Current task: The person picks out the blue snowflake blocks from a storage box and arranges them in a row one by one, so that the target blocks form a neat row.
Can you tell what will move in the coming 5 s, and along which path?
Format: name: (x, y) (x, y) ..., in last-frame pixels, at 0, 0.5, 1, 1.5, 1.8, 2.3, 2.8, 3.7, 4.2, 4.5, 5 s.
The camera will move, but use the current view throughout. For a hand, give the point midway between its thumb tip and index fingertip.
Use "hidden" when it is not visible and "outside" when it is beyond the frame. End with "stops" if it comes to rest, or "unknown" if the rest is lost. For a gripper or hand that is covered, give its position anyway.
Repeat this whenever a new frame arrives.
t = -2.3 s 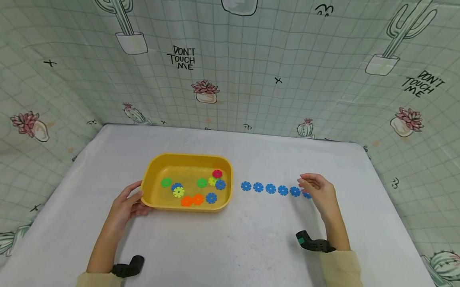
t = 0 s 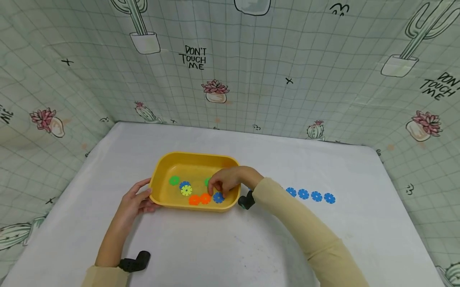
blue snowflake block: (218, 198) (217, 199) (216, 200) (215, 200) (214, 198) (212, 192) (231, 180) (311, 187) (338, 193) (344, 197) (345, 199)
right hand: (220, 195) (220, 196) (218, 199) (218, 199) (217, 196) (217, 188) (239, 178) (316, 186) (343, 192) (347, 197) (349, 199)

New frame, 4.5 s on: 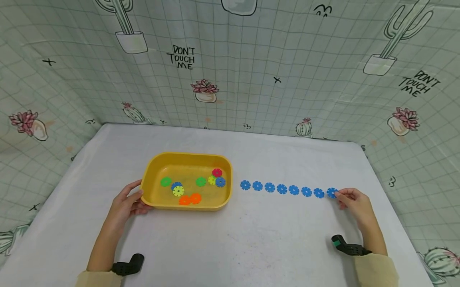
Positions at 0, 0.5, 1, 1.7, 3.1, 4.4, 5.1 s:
right hand: (335, 191) (337, 194) (336, 194) (325, 180) (221, 174) (220, 182) (220, 185)

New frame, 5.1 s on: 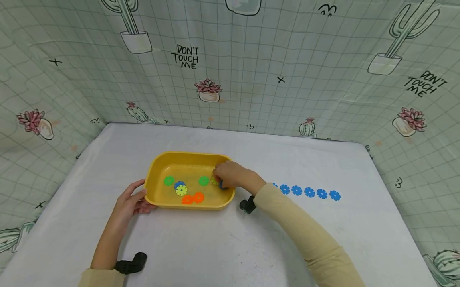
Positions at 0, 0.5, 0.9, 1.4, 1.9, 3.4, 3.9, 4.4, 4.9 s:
blue snowflake block: (221, 184) (215, 182) (223, 176) (260, 169) (303, 175) (349, 195) stops
right hand: (223, 184) (218, 181) (227, 174) (266, 167) (309, 173) (353, 197) (352, 200) (352, 190) (330, 176)

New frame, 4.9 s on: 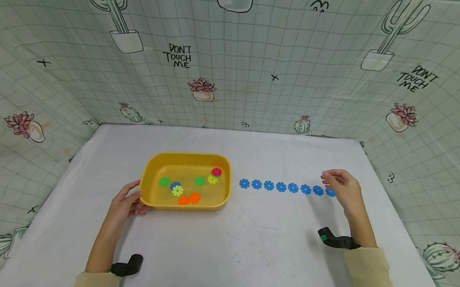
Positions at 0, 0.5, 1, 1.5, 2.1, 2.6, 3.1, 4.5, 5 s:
blue snowflake block: (175, 186) (175, 186) (175, 186) (175, 186) (175, 186) (175, 186) (175, 186) (177, 187) (183, 180)
right hand: (326, 173) (289, 172) (243, 176) (204, 178) (178, 180) (178, 182) (178, 183) (181, 184) (189, 177)

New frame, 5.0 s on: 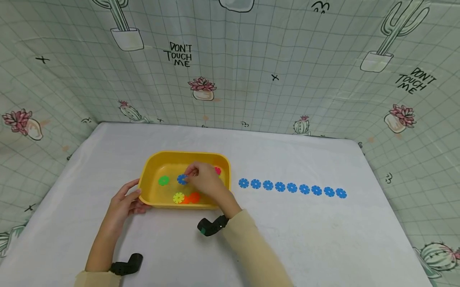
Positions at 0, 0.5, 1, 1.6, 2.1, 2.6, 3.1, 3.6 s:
blue snowflake block: (183, 179) (205, 175) (254, 175) (301, 181) (328, 188) (350, 195) stops
right hand: (188, 177) (213, 174) (260, 173) (306, 180) (332, 188) (352, 194) (358, 196) (357, 197)

